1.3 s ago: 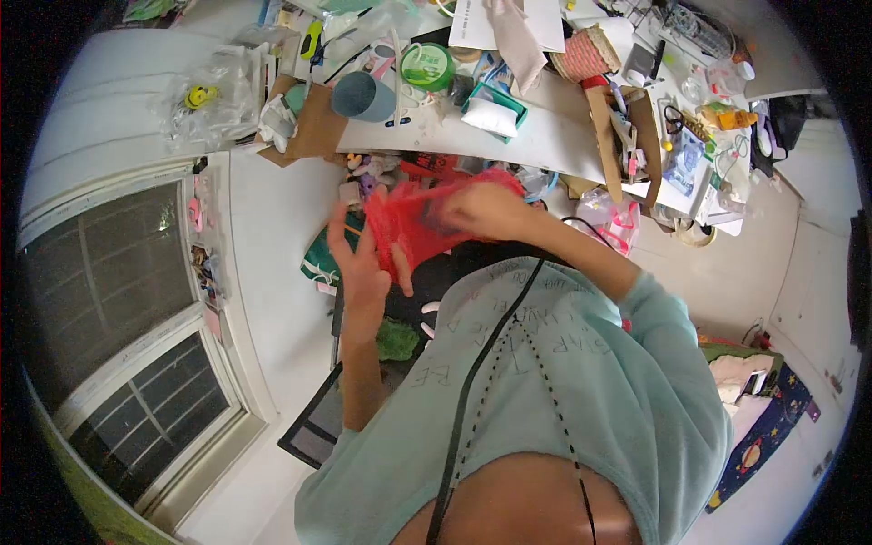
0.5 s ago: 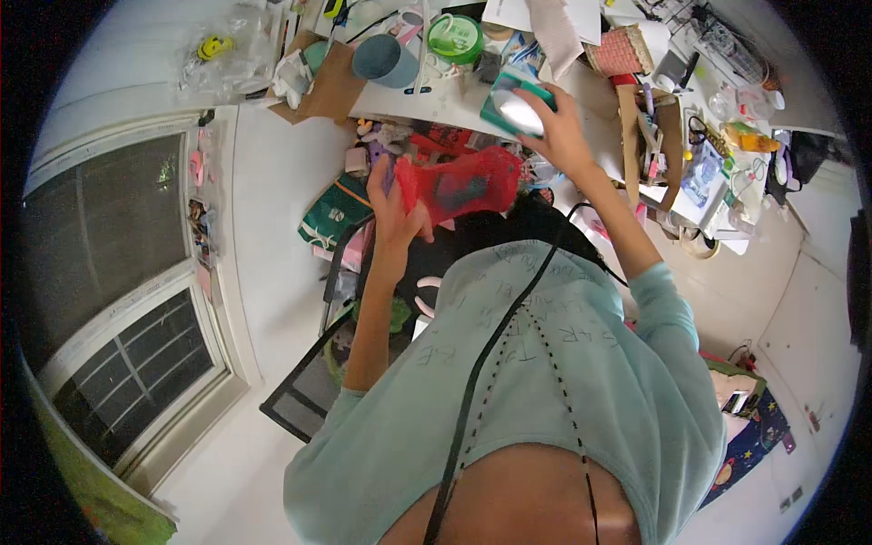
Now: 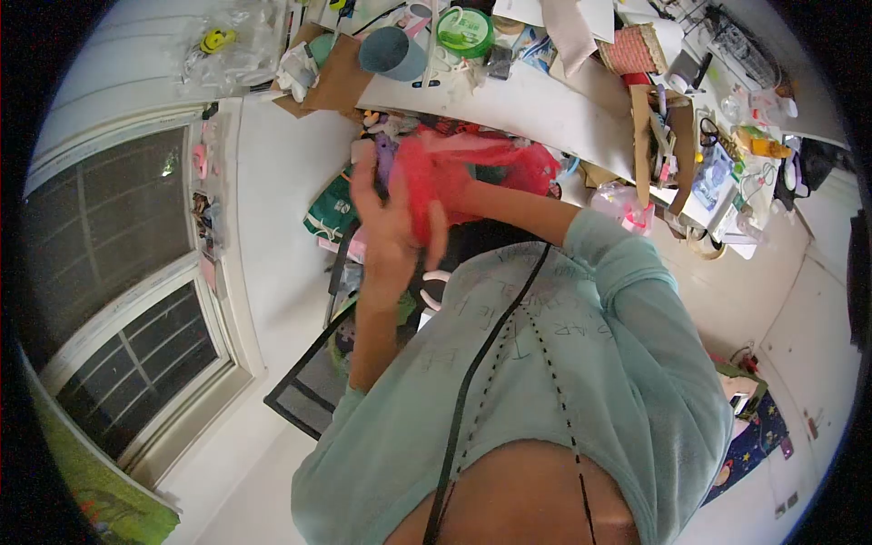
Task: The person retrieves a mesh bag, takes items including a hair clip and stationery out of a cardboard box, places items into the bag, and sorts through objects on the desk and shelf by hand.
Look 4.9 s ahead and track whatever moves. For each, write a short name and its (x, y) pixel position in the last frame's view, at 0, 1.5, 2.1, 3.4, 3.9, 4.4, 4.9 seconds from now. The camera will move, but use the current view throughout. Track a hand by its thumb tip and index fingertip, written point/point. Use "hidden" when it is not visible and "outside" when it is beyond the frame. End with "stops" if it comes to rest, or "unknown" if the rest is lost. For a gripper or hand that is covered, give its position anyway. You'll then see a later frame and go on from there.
red plastic bag: (456, 166) (290, 155) (275, 161) (306, 150) hidden hidden hidden
left hand: (429, 203)/(411, 150) (305, 176)/(279, 159) (276, 163)/(267, 162) (291, 163)/(289, 171) unknown
right hand: (420, 187)/(412, 166) (303, 172)/(300, 166) outside (311, 11)/(303, 2) outside outside outside

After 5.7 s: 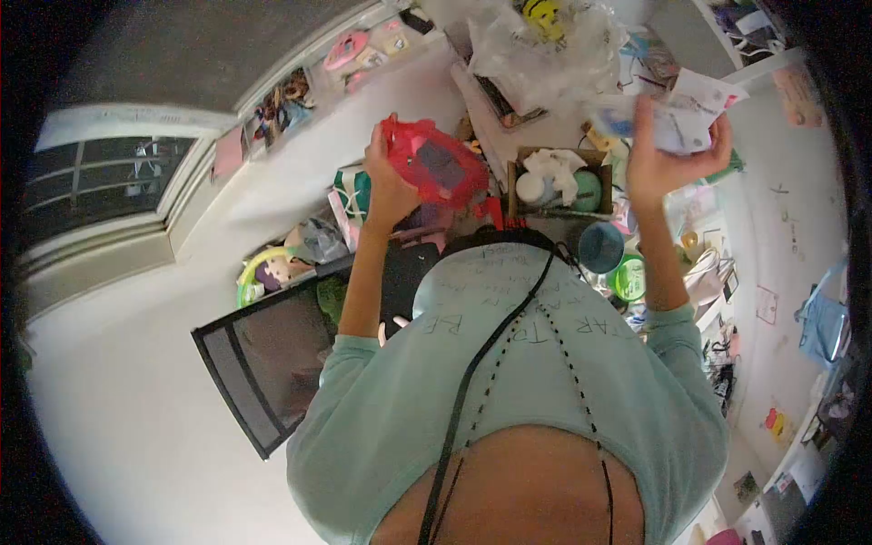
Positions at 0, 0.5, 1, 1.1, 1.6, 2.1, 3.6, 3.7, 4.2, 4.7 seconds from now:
red plastic bag: (436, 163) (417, 206) (440, 157) (456, 148) (456, 144) (455, 161) (460, 186) (459, 186) (455, 165) (469, 158)
white paper packets: (685, 112) (488, 154) (386, 193) (406, 194) hidden hidden hidden hidden hidden hidden
left hand: (454, 187)/(390, 123) (445, 266)/(365, 179) (412, 187)/(324, 158) (446, 193)/(354, 147) (441, 178)/(381, 132) (436, 184)/(382, 148) (443, 198)/(396, 164) (436, 193)/(407, 176) (431, 185)/(410, 171) (446, 175)/(429, 164)
right hand: (638, 98)/(717, 114) (392, 212)/(384, 192) (402, 207)/(398, 194) (405, 203)/(401, 191) (643, 25)/(642, 19) (627, 68)/(637, 49) (615, 101)/(605, 87) (657, 93)/(658, 82) (649, 77)/(661, 76) (659, 80)/(674, 82)

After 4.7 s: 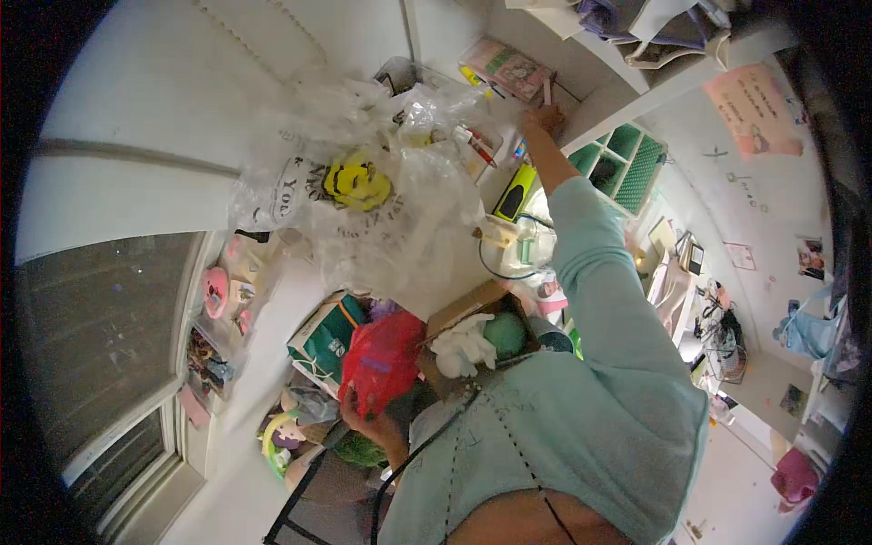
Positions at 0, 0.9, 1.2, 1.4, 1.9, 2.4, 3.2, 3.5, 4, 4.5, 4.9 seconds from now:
bunch of pens with a white ring: (548, 95) (534, 56) (515, 52) (499, 55) (477, 73) (483, 79) (493, 67) (476, 68) (506, 92) (492, 66) (462, 74)
pink Hello Kitty box: (508, 69) (508, 69) (508, 69) (508, 69) (508, 69) (508, 69) (519, 51) (517, 64) stops
left hand: (371, 394)/(351, 388) (357, 403)/(342, 398) (364, 398)/(349, 395) (361, 399)/(347, 397) (359, 399)/(345, 395) (363, 395)/(345, 392) (358, 395)/(344, 390) (361, 392)/(350, 385) (358, 394)/(350, 391) (358, 403)/(345, 395) (353, 405)/(341, 397)
right hand: (529, 101)/(546, 93) (522, 59)/(536, 57) (509, 60)/(525, 49) (495, 58)/(507, 46) (482, 87)/(483, 79) (486, 88)/(502, 74) (492, 73)/(505, 62) (481, 75)/(486, 56) (509, 86)/(515, 75) (486, 79)/(490, 72) (457, 96)/(471, 85)

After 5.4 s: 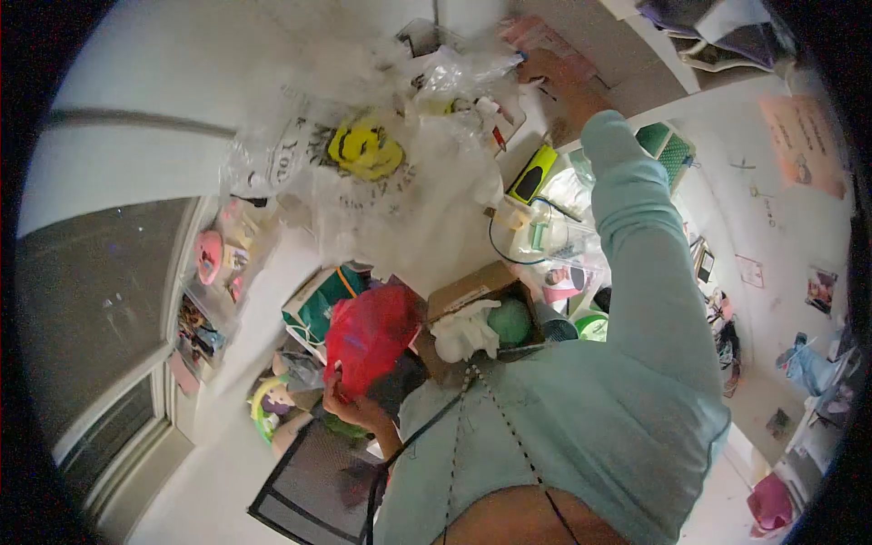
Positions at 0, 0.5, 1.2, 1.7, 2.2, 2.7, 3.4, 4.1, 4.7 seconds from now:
red plastic bag: (372, 335) (363, 342) (362, 350) (346, 394) (339, 460) outside (490, 534) (417, 497) (340, 431)
bunch of pens with a white ring: (525, 65) (548, 92) (547, 80) (562, 56) (636, 267) (429, 544) (460, 476) hidden hidden
left hand: (346, 386)/(334, 377) (342, 383)/(326, 374) (335, 389)/(319, 387) (338, 393)/(287, 389) (364, 453)/(259, 453) outside (494, 536)/(464, 544) (428, 498)/(366, 499) (349, 435)/(292, 428)
right hand: (513, 71)/(523, 59) (532, 106)/(549, 96) (543, 100)/(559, 89) (550, 79)/(577, 69) (605, 288)/(643, 268) outside/(409, 541) (459, 482)/(455, 468) (468, 486)/(459, 474) (572, 308)/(580, 275)

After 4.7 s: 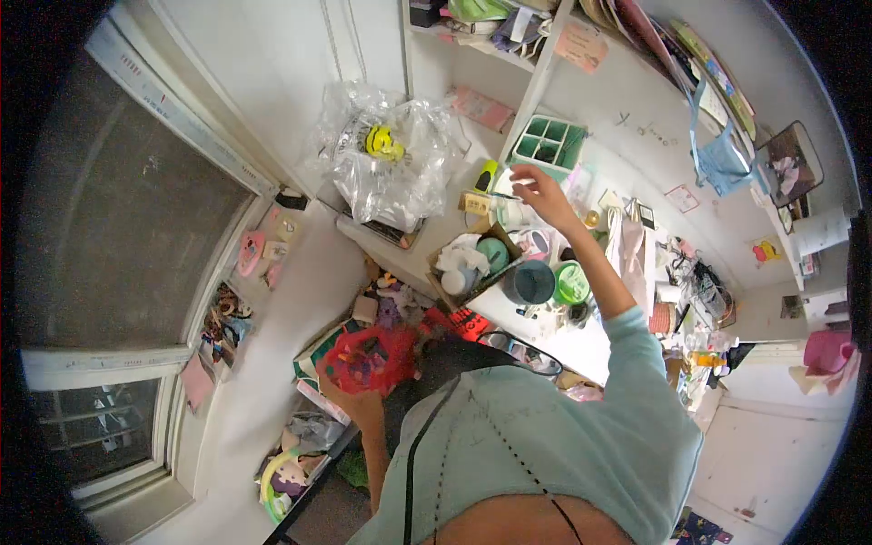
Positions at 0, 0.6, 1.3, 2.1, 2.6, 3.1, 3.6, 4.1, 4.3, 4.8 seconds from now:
red plastic bag: (368, 360) (396, 316) (388, 285) (407, 342) (398, 367) (374, 390) (393, 356) (433, 348) (421, 333) (405, 346)
pink Hello Kitty box: (481, 109) (481, 109) (481, 101) (513, 145) (487, 242) (403, 345) (380, 334) (383, 331) stops
left hand: (376, 367)/(321, 359) (384, 336)/(331, 353) (393, 312)/(333, 309) (403, 343)/(346, 327) (399, 360)/(323, 336) (397, 382)/(290, 341) (410, 374)/(337, 320) (450, 376)/(394, 315) (429, 375)/(401, 319) (423, 359)/(354, 322)
right hand: (515, 186)/(513, 171) (477, 117)/(476, 119) (488, 106)/(488, 109) (536, 182)/(549, 179) (518, 265)/(519, 260) (425, 357)/(430, 340) (411, 348)/(394, 328) (401, 343)/(390, 329) (400, 350)/(388, 334) (394, 349)/(373, 324)

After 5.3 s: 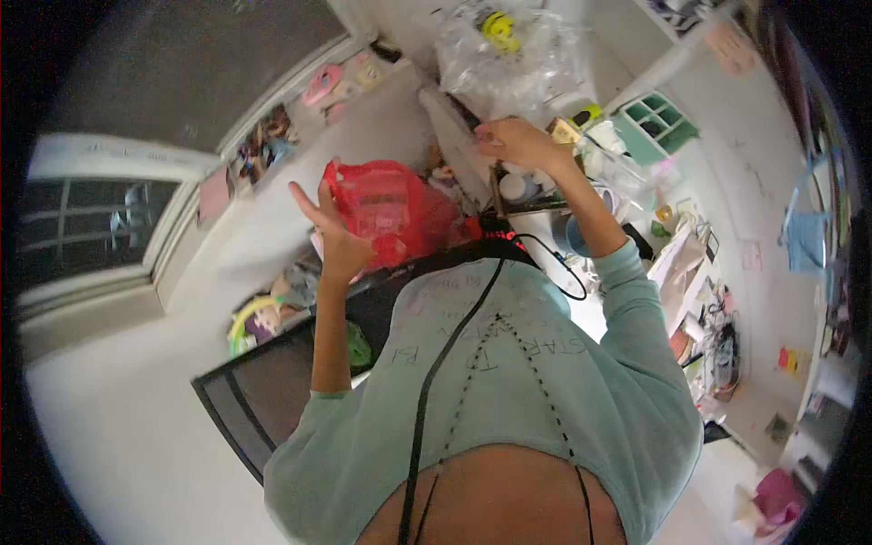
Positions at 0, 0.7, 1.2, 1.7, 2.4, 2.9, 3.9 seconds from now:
red plastic bag: (386, 211) (358, 212) (377, 197) (353, 222) (332, 249) (347, 235) (400, 224)
pink Hello Kitty box: (381, 211) (357, 215) (376, 199) (351, 226) (327, 253) (344, 239) hidden
clear plastic bag with smiley face: (510, 52) (510, 52) (510, 52) (510, 52) (535, 35) (566, 38) (548, 67)
left hand: (391, 214)/(306, 171) (386, 265)/(279, 192) (396, 248)/(284, 197) (378, 264)/(274, 227) (352, 278)/(277, 247) (359, 266)/(272, 234) (380, 234)/(329, 183)
right hand: (479, 150)/(480, 130) (450, 97)/(441, 83) (463, 101)/(451, 85) (492, 114)/(486, 104) (493, 77)/(475, 29) (516, 82)/(522, 63) (541, 204)/(553, 195)

